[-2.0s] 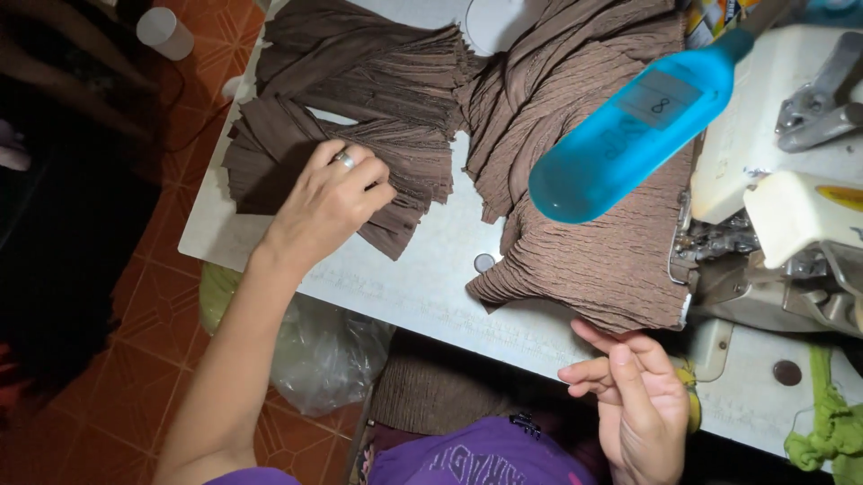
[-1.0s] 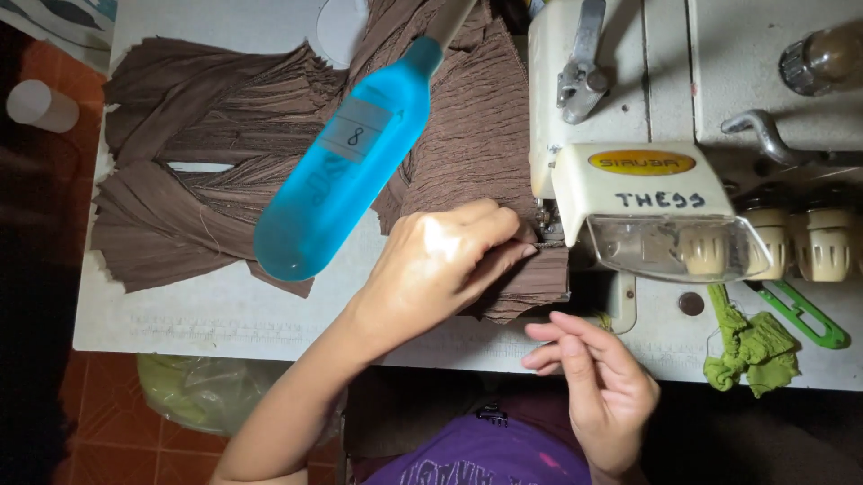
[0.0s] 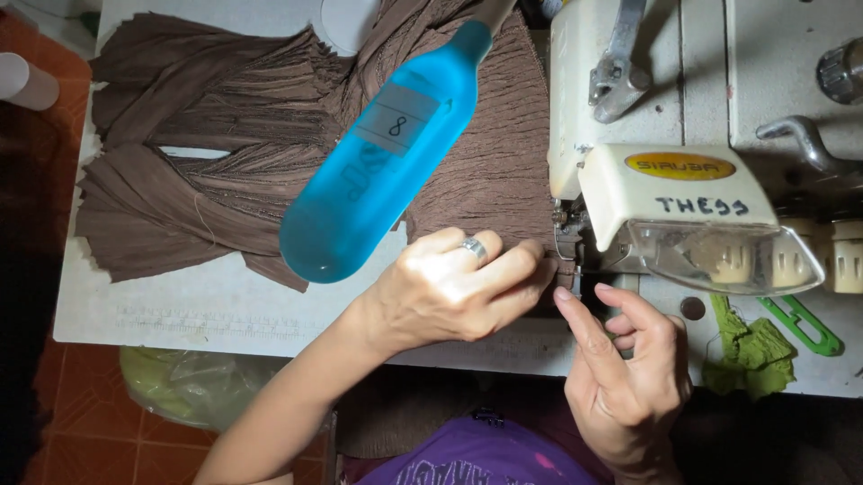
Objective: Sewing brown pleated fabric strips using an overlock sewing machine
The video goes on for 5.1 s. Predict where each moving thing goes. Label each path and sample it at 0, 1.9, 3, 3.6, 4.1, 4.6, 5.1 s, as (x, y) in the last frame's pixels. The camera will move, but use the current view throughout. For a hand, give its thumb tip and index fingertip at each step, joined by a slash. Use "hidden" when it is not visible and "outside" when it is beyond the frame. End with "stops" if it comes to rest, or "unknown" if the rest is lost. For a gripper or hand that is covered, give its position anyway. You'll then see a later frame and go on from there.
brown pleated fabric panel: (492, 182) (505, 201) (505, 127) stops
brown pleated fabric panel: (398, 411) (398, 411) (398, 411) (361, 398) (458, 446) (493, 314) (512, 306)
brown fabric strip: (546, 276) (475, 250) (474, 198) (474, 198) (474, 198) hidden hidden
left hand: (542, 269)/(532, 273) (503, 110)/(486, 13) (328, 330)/(323, 328) (258, 362)/(262, 376) (435, 475)/(430, 462) (556, 228)/(522, 224) (521, 164)/(535, 145)
right hand: (620, 311)/(560, 291) (548, 425)/(621, 395) (475, 435)/(460, 418) (425, 445)/(411, 440) (421, 470)/(409, 420) (509, 380)/(504, 351) (523, 380)/(519, 349)

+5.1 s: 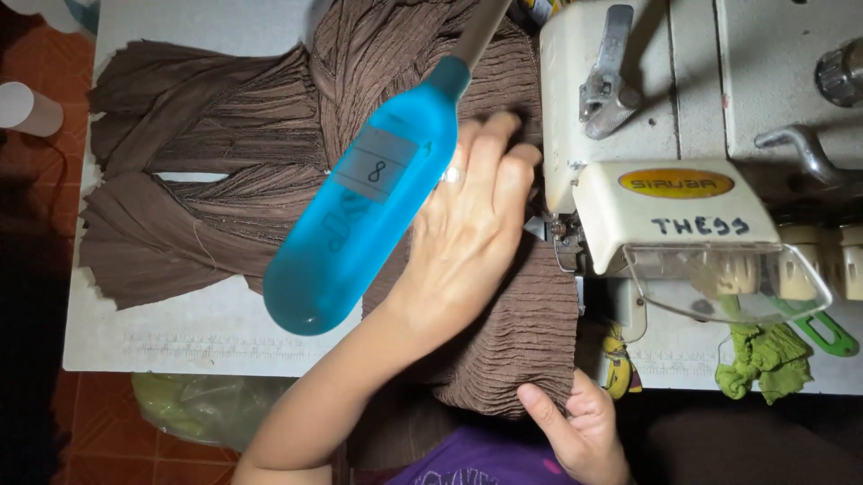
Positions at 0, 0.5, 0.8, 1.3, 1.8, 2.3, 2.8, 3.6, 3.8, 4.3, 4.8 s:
brown pleated fabric panel: (512, 317) (482, 291) (485, 278) (488, 284) (490, 283) (487, 284) (489, 289) (483, 328) (486, 334) (493, 346) (498, 325)
brown fabric strip: hidden hidden hidden (242, 72) (242, 67) (226, 50) (217, 54) (565, 363) (554, 309) (533, 305) (545, 283)
left hand: (510, 178)/(523, 159) (392, 115)/(398, 77) (211, 68)/(202, 58) (272, 52)/(243, 58) (268, 62)/(241, 66) (215, 1)/(213, 32) (244, 45)/(224, 36) (562, 340)/(518, 334) (545, 279)/(506, 286) (525, 280)/(487, 294) (546, 253)/(515, 254)
right hand: (526, 392)/(522, 360) (528, 385)/(526, 354) (520, 380)/(524, 336) (514, 369)/(518, 337) (517, 373)/(518, 344) (518, 380)/(521, 346) (518, 382)/(515, 354) (540, 373)/(544, 322) (541, 368)/(532, 324) (529, 380)/(519, 342) (547, 360)/(539, 324)

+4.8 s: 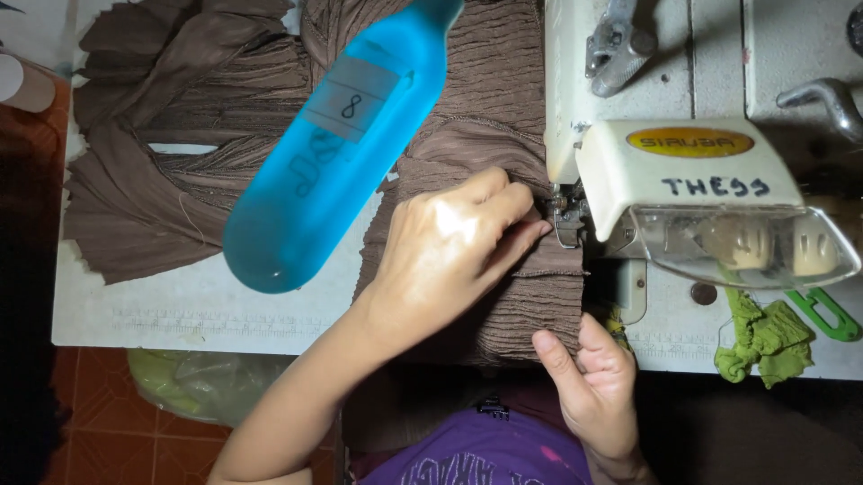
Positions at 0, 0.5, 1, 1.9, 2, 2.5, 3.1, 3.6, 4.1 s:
brown pleated fabric panel: (492, 303) (497, 315) (509, 316) (481, 306) (482, 292) (477, 256) (454, 240) (487, 206) (476, 198)
brown fabric strip: (539, 253) (510, 226) (509, 217) (469, 202) (468, 175) hidden hidden hidden hidden
brown fabric strip: hidden hidden hidden hidden hidden hidden hidden (178, 219) (290, 242)
left hand: (542, 222)/(509, 223) (559, 281)/(539, 252) (544, 251)/(523, 248) (534, 293)/(535, 276) (521, 273)/(526, 253) (513, 156)/(509, 111) (433, 56)/(428, 47) (222, 234)/(235, 230) (275, 215)/(280, 207)
right hand: (541, 336)/(534, 300) (542, 344)/(534, 316) (537, 351)/(527, 320) (538, 373)/(586, 313) (536, 375)/(582, 327) (535, 352)/(552, 316) (546, 305)/(563, 268) (530, 330)/(524, 306) (518, 337)/(515, 319)

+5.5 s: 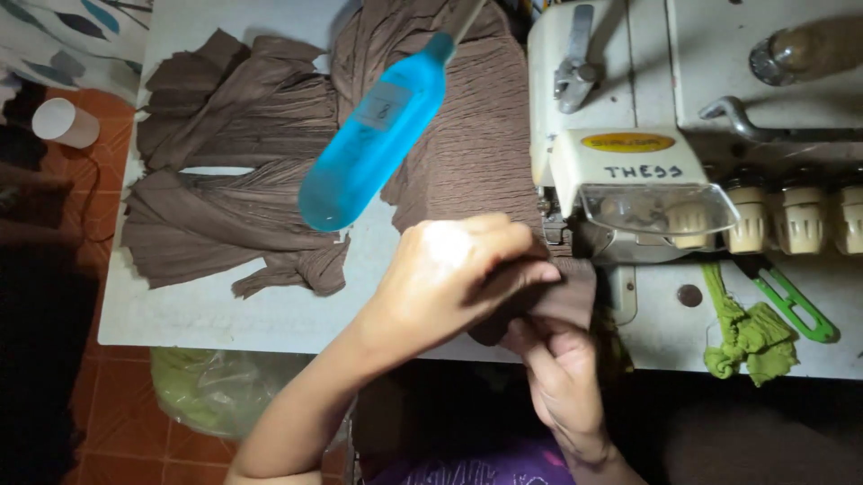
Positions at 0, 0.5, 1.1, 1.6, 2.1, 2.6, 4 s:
brown pleated fabric panel: (475, 175) (481, 163) (479, 157) (477, 156) (480, 160) (482, 154) (469, 140)
brown fabric strip: (564, 290) (538, 253) (537, 240) (540, 230) (515, 213) (517, 220) (418, 191)
left hand: (546, 272)/(507, 270) (533, 231)/(495, 239) (531, 224)/(492, 241) (522, 232)/(533, 236) (534, 242)/(532, 227) (518, 261)/(540, 223) (367, 330)/(362, 337)
right hand: (515, 327)/(523, 291) (559, 318)/(563, 291) (600, 274)/(581, 255) (595, 279)/(554, 265) (580, 281)/(554, 268) (593, 268)/(560, 250) (481, 391)/(467, 378)

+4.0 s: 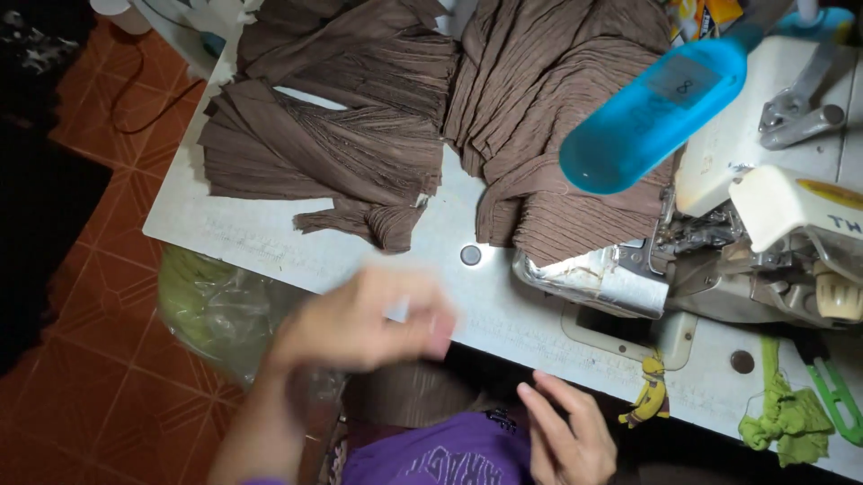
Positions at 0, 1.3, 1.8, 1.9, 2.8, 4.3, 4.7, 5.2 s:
brown pleated fabric panel: (411, 391) (444, 378) (570, 305) (591, 276) (552, 281) (560, 279) (556, 303) (582, 323)
brown fabric strip: hidden hidden hidden hidden hidden outside (671, 351) (647, 293)
left hand: (456, 310)/(444, 316) (437, 393)/(436, 389) outside outside/(613, 478) (629, 282)/(635, 219) outside (675, 308)/(651, 297) (644, 271)/(613, 268)
right hand: (533, 401)/(524, 385) (476, 379)/(441, 382) (652, 307)/(609, 267) (650, 303)/(617, 279) (579, 368)/(578, 325) (585, 356)/(584, 318) (581, 365)/(585, 323) (585, 369)/(573, 335)

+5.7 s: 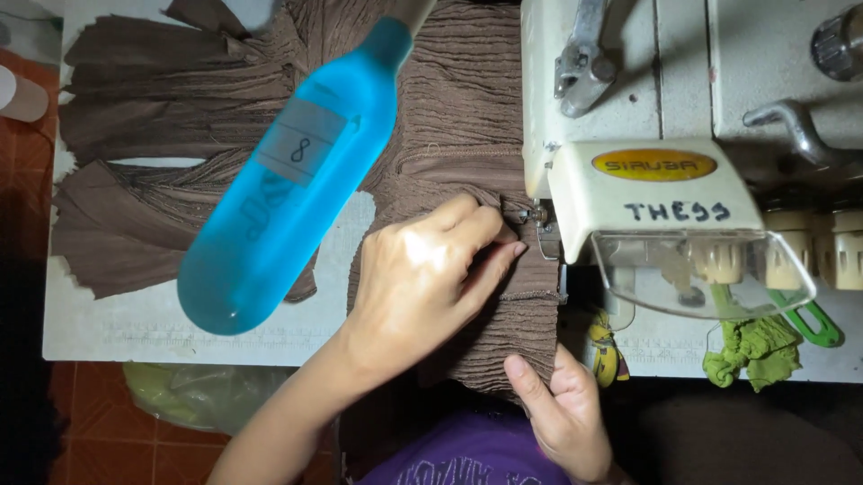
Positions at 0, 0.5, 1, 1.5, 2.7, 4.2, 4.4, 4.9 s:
brown pleated fabric panel: (479, 323) (468, 323) (477, 327) (442, 324) (466, 245) (448, 188) (459, 166) (456, 164)
brown fabric strip: (523, 269) (504, 256) (497, 246) (439, 270) hidden hidden hidden hidden
brown fabric strip: hidden hidden hidden hidden hidden (547, 326) (519, 283) (523, 280)
left hand: (514, 242)/(485, 248) (524, 309)/(512, 277) (506, 263)/(497, 269) (544, 303)/(558, 265) (499, 76)/(478, 47) (540, 307)/(506, 302) (519, 259)/(506, 258) (519, 256)/(508, 253)
right hand: (512, 362)/(496, 322) (517, 369)/(503, 324) (514, 375)/(497, 334) (519, 379)/(513, 351) (528, 328)/(545, 283) (545, 368)/(541, 340) (561, 367)/(566, 329) (596, 317)/(577, 297)

